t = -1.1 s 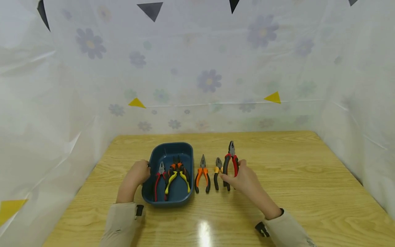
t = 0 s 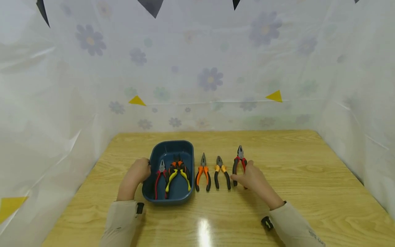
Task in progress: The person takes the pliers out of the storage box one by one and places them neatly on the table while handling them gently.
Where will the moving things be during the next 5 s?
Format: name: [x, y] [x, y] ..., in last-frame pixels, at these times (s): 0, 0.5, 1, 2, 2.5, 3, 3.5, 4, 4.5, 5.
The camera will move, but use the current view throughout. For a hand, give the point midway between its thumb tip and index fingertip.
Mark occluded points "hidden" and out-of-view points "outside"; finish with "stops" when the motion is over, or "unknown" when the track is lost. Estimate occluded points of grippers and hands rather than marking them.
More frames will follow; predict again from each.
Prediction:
right hand: [242, 168] [241, 169] [241, 170] [241, 171] [242, 172] [241, 173] [241, 174] [236, 172] [220, 166] [201, 159]

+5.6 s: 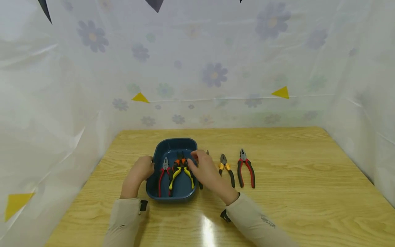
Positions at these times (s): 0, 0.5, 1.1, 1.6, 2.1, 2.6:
right hand: [191, 157] [182, 160] [177, 169] [176, 169] [177, 173] [176, 173]

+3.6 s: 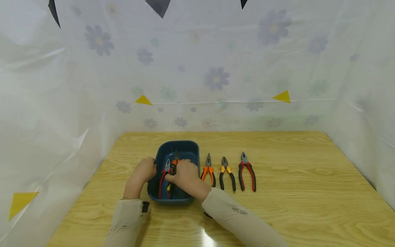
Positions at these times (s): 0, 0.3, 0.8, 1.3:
black and orange long-nose pliers: [177, 163] [177, 161] [185, 159] [198, 158]
right hand: [175, 177] [176, 175] [185, 169] [197, 167]

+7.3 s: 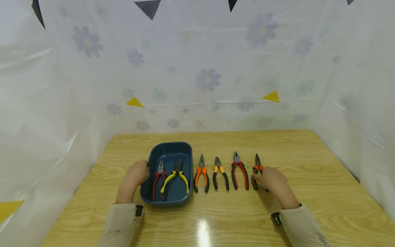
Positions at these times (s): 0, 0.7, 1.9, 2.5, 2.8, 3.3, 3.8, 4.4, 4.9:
right hand: [259, 181] [239, 160] [175, 176] [171, 182] [170, 182] [170, 180] [171, 185] [173, 187] [170, 191]

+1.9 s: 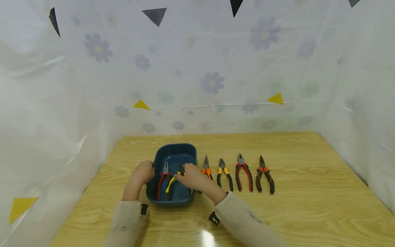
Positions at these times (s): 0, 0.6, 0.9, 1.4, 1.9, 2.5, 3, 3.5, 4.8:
yellow long-nose pliers: [180, 174] [182, 173] [182, 173] [182, 172] [180, 173] [180, 175] [179, 178] [178, 175] [177, 162]
right hand: [180, 176] [176, 183] [175, 182] [174, 180] [176, 185] [178, 188] [174, 191] [175, 188] [176, 172]

